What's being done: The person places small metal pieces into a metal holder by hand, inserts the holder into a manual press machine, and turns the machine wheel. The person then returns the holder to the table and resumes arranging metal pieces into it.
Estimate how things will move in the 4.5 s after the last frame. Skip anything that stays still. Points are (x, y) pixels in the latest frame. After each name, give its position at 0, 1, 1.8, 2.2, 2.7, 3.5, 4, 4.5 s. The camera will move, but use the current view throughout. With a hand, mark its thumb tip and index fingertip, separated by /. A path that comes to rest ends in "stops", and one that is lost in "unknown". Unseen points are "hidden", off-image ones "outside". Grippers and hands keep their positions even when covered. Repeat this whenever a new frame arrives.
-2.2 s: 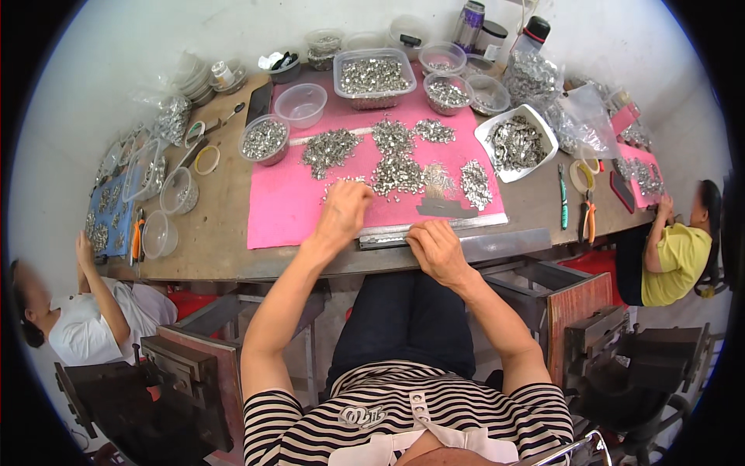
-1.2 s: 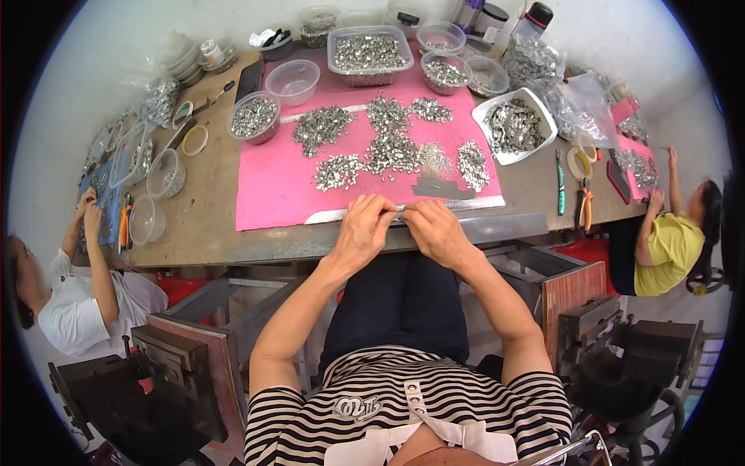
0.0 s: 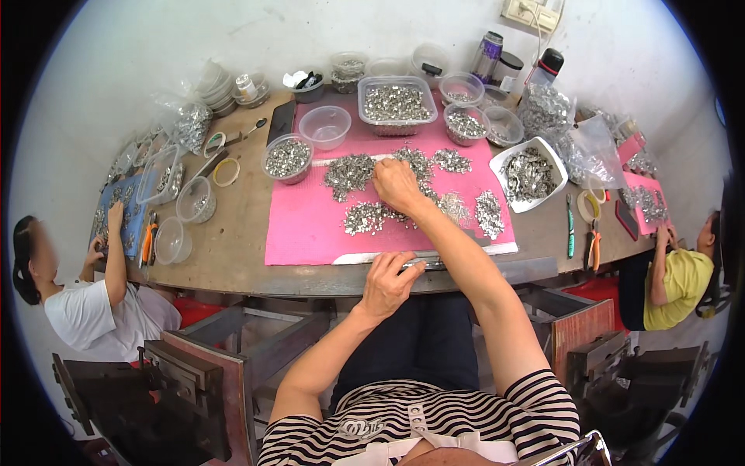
long metal holder: (417, 264) (416, 261) (419, 259) (419, 260) (422, 266) (593, 360) (595, 366) (595, 368)
left hand: (418, 271)/(420, 263) (415, 268)/(409, 257) (416, 266)/(409, 257) (415, 268)/(407, 258) (390, 271)/(385, 254) (603, 341)/(613, 335) (574, 382)/(601, 352) (573, 389)/(604, 356)
right hand: (373, 178)/(380, 176) (413, 240)/(415, 234) (433, 259)/(435, 254) (434, 264)/(432, 257) (456, 285)/(463, 258) (568, 374)/(580, 387) outside unknown

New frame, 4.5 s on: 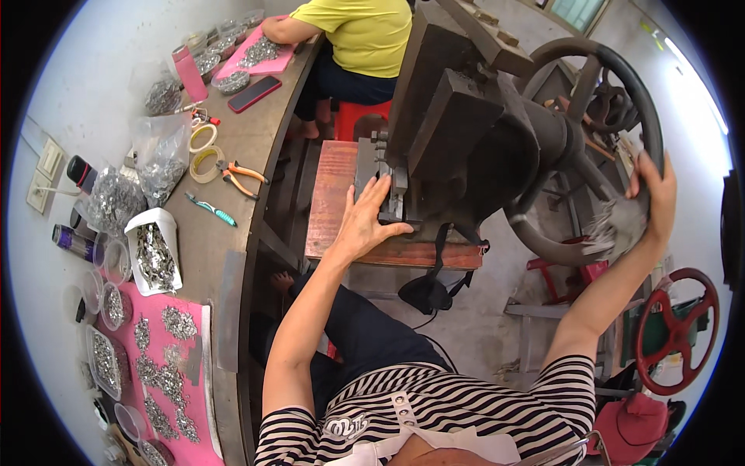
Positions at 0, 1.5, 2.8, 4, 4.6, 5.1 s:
long metal holder: (393, 195) (392, 191) (209, 400) (209, 419) (207, 413) (211, 407)
large dark press handwheel: (585, 151) (575, 150) (487, 316) stops
left hand: (408, 232)/(383, 176) (373, 173)/(379, 149) (227, 399)/(214, 398) (236, 422)/(224, 423) (232, 404)/(209, 411) (232, 403)/(210, 411)
right hand: (641, 150)/(637, 152) (649, 100)/(670, 84) (232, 365)/(211, 361) unknown

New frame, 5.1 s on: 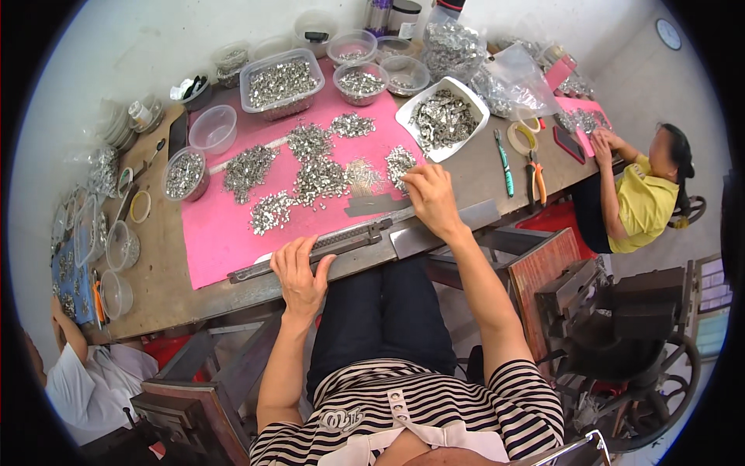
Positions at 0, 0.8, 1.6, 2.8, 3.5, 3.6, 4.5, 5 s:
left hand: (332, 256)/(313, 235) (389, 192)/(390, 189) (383, 174)/(382, 169) (352, 228)/(351, 224) (369, 207)/(368, 201) (378, 187)/(377, 182) (384, 174)/(381, 171) (349, 203)/(347, 202)
right hand: (409, 186)/(406, 178) (414, 202)/(411, 197) (404, 204)/(402, 198) (374, 233)/(372, 226) (396, 220)/(395, 214) (395, 219)/(394, 213) (395, 219)/(394, 214) (388, 169)/(386, 165)

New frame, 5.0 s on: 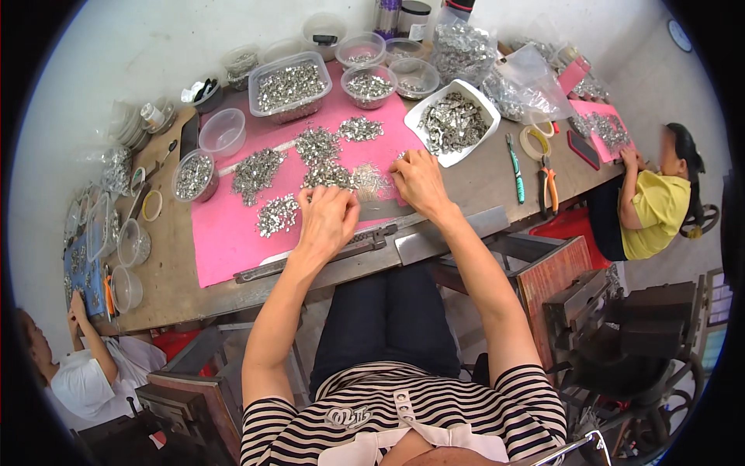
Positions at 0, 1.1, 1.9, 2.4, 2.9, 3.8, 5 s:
long metal holder: (353, 243) (351, 245) (341, 244) (347, 245) (326, 251) stops
left hand: (355, 207)/(352, 206) (354, 241)/(352, 236) (323, 238)/(292, 212) (341, 249)/(325, 225) (294, 225)/(292, 223) (321, 252)/(317, 247) (299, 220)/(294, 217)
right hand: (395, 173)/(394, 168) (375, 233)/(375, 228) (383, 228)/(382, 223) (384, 226)/(382, 221) (314, 222)/(316, 217) (333, 250)/(332, 245) (318, 220)/(319, 215)

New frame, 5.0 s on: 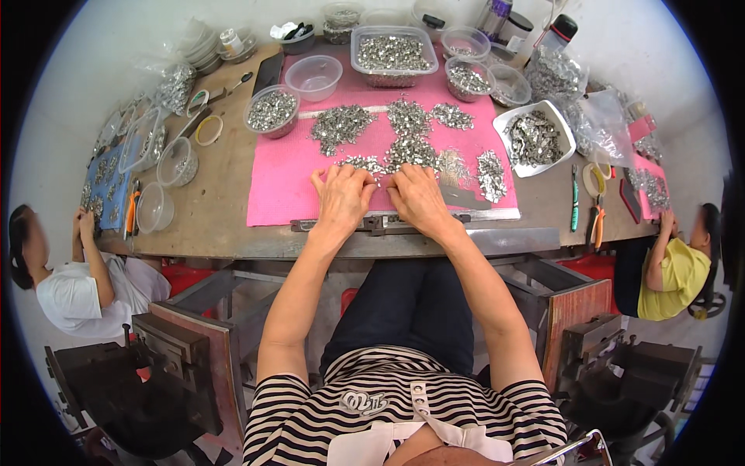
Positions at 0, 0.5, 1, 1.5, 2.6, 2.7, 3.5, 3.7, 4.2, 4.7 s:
left hand: (371, 185)/(367, 181) (373, 187)/(372, 184) (370, 189)/(368, 186) (367, 191)/(365, 188) (395, 220)/(394, 211) (395, 220)/(393, 210) (381, 200)/(365, 174) (397, 217)/(379, 186) (364, 195)/(360, 190) (368, 194)/(361, 191)
right hand: (391, 190)/(393, 186) (410, 219)/(413, 214) (407, 222)/(407, 218) (385, 187)/(385, 180) (413, 223)/(416, 218) (414, 220)/(417, 216) (393, 189)/(382, 175) (403, 202)/(390, 189) (402, 197)/(402, 192) (391, 193)/(399, 190)

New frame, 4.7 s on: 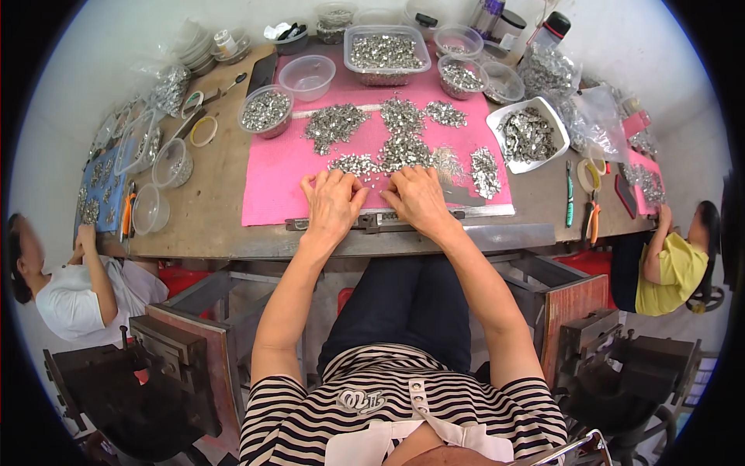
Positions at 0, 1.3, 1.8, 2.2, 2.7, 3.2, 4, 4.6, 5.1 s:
left hand: (363, 192)/(356, 190) (370, 195)/(369, 191) (370, 186)/(368, 182) (368, 184)/(367, 181) (401, 214)/(401, 209) (397, 210)/(401, 199) (379, 201)/(372, 172) (375, 196)/(375, 186) (388, 188)/(384, 182)
right hand: (386, 191)/(394, 188) (415, 218)/(419, 214) (414, 217)/(417, 213) (382, 193)/(387, 188) (427, 209)/(430, 203) (427, 218)/(427, 214) (412, 197)/(403, 182) (423, 194)/(418, 188) (409, 182)/(405, 177)

